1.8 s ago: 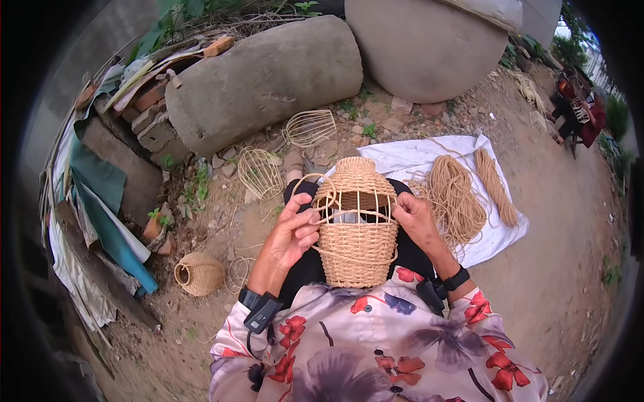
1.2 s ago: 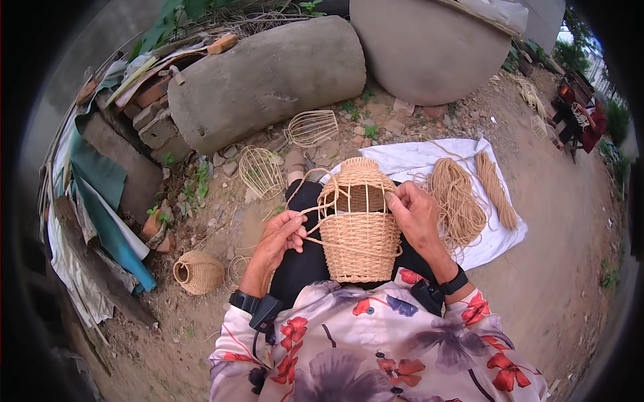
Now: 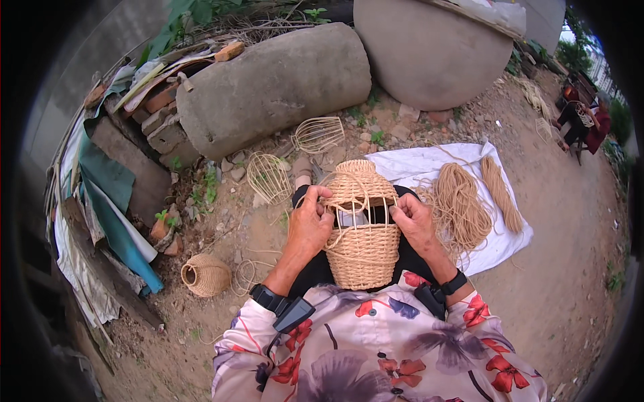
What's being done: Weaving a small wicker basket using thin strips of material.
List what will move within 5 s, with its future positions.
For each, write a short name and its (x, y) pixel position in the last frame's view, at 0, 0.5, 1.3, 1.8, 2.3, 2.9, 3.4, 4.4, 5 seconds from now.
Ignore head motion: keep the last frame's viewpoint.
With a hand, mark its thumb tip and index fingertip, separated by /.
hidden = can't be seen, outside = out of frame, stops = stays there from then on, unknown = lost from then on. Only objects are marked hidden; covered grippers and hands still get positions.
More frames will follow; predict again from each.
long tan weaving strand: (330, 202) (334, 199) (302, 212) (297, 209) (325, 213) (285, 256) (323, 215) (324, 217) (324, 191)
left hand: (326, 215)/(326, 195) (332, 212)/(328, 190) (291, 225)/(277, 207) (286, 215)/(283, 217) (320, 218)/(322, 213) (289, 231)/(293, 230) (316, 214)/(324, 215) (324, 221)/(320, 214) (337, 217)/(331, 210)
right hand: (392, 209)/(398, 215) (393, 209)/(399, 215) (398, 209)/(402, 210) (400, 208)/(404, 210) (398, 208)/(403, 210) (373, 199)/(377, 191) (403, 220)/(402, 216) (398, 218)/(398, 215) (408, 226)/(409, 223)

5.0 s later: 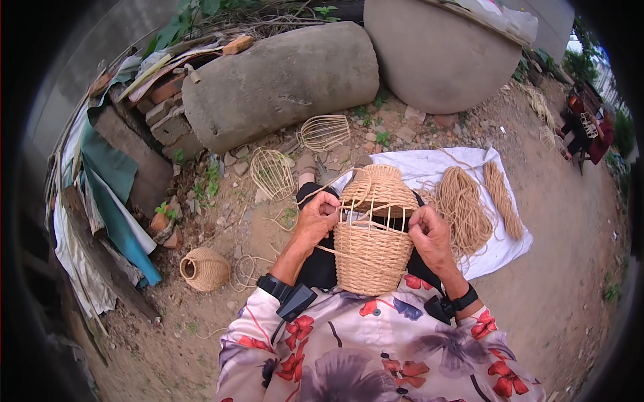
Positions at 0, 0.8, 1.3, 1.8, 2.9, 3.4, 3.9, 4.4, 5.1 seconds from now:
partly woven vase-shaped wicker basket: (374, 230) (364, 223) (366, 223) (369, 220) (378, 221) (383, 181) (379, 221) (372, 222) (372, 223)
long tan weaving strand: (330, 188) (330, 207) (277, 220) (275, 234) (291, 257) (335, 228) (257, 214) (332, 226) (327, 215)
left hand: (342, 215)/(337, 207) (331, 212)/(319, 199) (231, 241)/(236, 241) (214, 251)/(220, 249) (230, 247)/(227, 241) (341, 242)/(332, 235) (190, 222)/(184, 206) (334, 248)/(333, 237) (319, 208)/(326, 214)
right hand: (413, 227)/(414, 224) (406, 217)/(406, 216) (409, 217)/(409, 215) (367, 189)/(368, 181) (416, 206)/(416, 203) (417, 178)/(419, 176) (421, 199)/(425, 196) (410, 211)/(413, 207) (412, 214)/(414, 210)

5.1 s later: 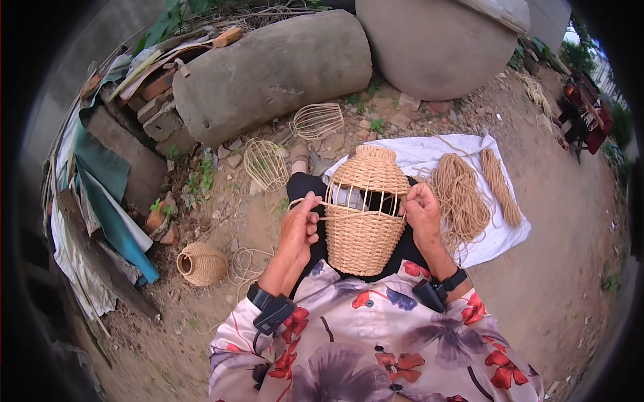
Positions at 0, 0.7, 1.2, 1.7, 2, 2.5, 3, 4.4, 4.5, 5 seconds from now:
long tan weaving strand: (320, 204) (324, 166) (318, 177) (318, 184) (333, 189) (347, 191) (311, 199) (323, 178) (325, 176) (290, 207)
left hand: (312, 197)/(319, 204) (338, 197)/(332, 188) (315, 207)/(317, 195) (313, 192)/(314, 191) (327, 196)/(323, 186) (340, 201)/(333, 184) (288, 209)/(284, 202) (329, 200)/(327, 194) (327, 192)/(322, 183) (265, 212)/(259, 203)
right hand: (407, 201)/(409, 197) (403, 202)/(405, 200) (398, 193)/(399, 188) (404, 194)/(405, 190) (403, 195)/(405, 191) (388, 197)/(392, 187) (390, 196)/(393, 187) (392, 198)/(394, 196) stops

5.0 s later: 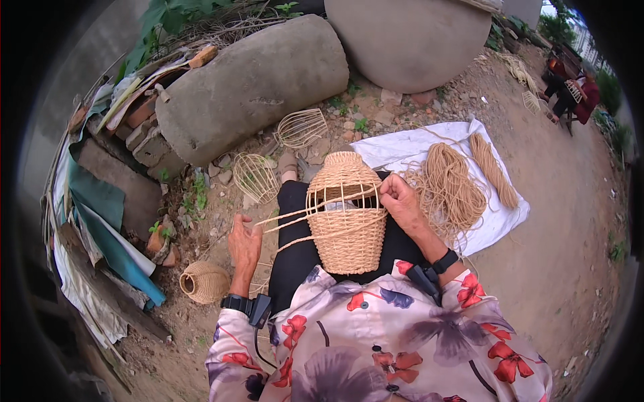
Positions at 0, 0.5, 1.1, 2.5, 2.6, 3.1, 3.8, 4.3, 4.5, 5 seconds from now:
long tan weaving strand: (280, 218) (310, 202) (279, 207) (309, 210) (311, 210) (328, 208) (325, 199) (300, 176) (304, 173) (295, 201)
left hand: (256, 226)/(249, 217) (307, 206)/(307, 196) (250, 221)/(246, 214) (305, 211)/(308, 214) (309, 210)/(312, 210) (328, 208)/(327, 212) (315, 195)/(315, 194) (325, 195)/(329, 171) (330, 199)/(330, 173) (288, 211)/(286, 207)
right hand: (382, 196)/(383, 193) (386, 196)/(388, 193) (386, 197)/(388, 195) (387, 200)/(390, 195) (389, 198)/(392, 194) (382, 185)/(384, 182) (352, 211)/(344, 201) (345, 214)/(344, 207) (350, 207)/(347, 202) (348, 194)/(349, 189)

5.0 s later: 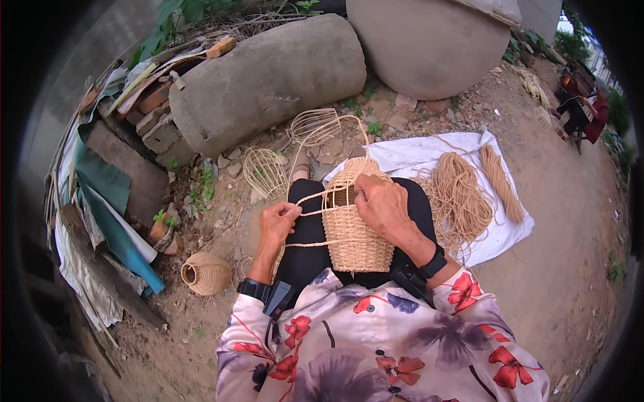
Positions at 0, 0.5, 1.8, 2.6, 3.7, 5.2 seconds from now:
long tan weaving strand: (306, 199) (340, 201) (263, 224) (307, 170) (311, 174) (313, 186)
left hand: (298, 209)/(296, 204) (332, 199)/(332, 192) (211, 248)/(215, 252) (328, 197)/(321, 187) (334, 197)/(329, 204) (330, 197)/(320, 191)
right hand: (361, 196)/(362, 191) (370, 196)/(368, 194) (393, 196)/(391, 194) (391, 201)/(390, 199) (397, 199)/(395, 199) (398, 204)/(397, 204)

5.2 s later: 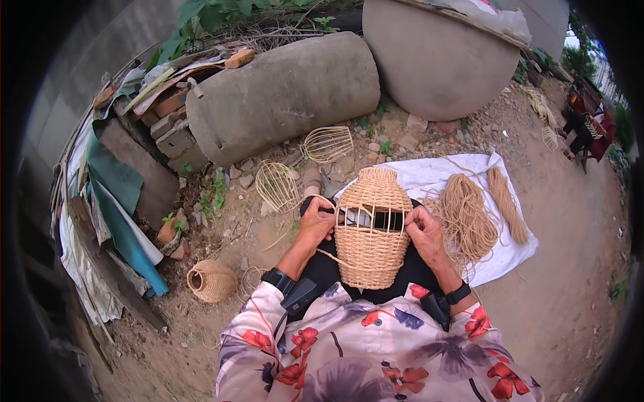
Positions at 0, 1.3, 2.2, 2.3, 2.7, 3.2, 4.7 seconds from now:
long tan weaving strand: (327, 202) (294, 235) (327, 197) (327, 192) (336, 176) (278, 253) (335, 196)
left hand: (343, 214)/(334, 207) (242, 238)/(244, 227) (343, 214)/(341, 219) (344, 216)/(341, 216) (339, 215)/(329, 206) (227, 238)/(226, 238) (345, 219)/(333, 208)
right hand: (408, 224)/(408, 224) (410, 218)/(412, 212) (410, 221)/(409, 219) (409, 221)/(408, 219) (410, 218)/(410, 217) (413, 220)/(416, 217) (397, 221)/(397, 216)

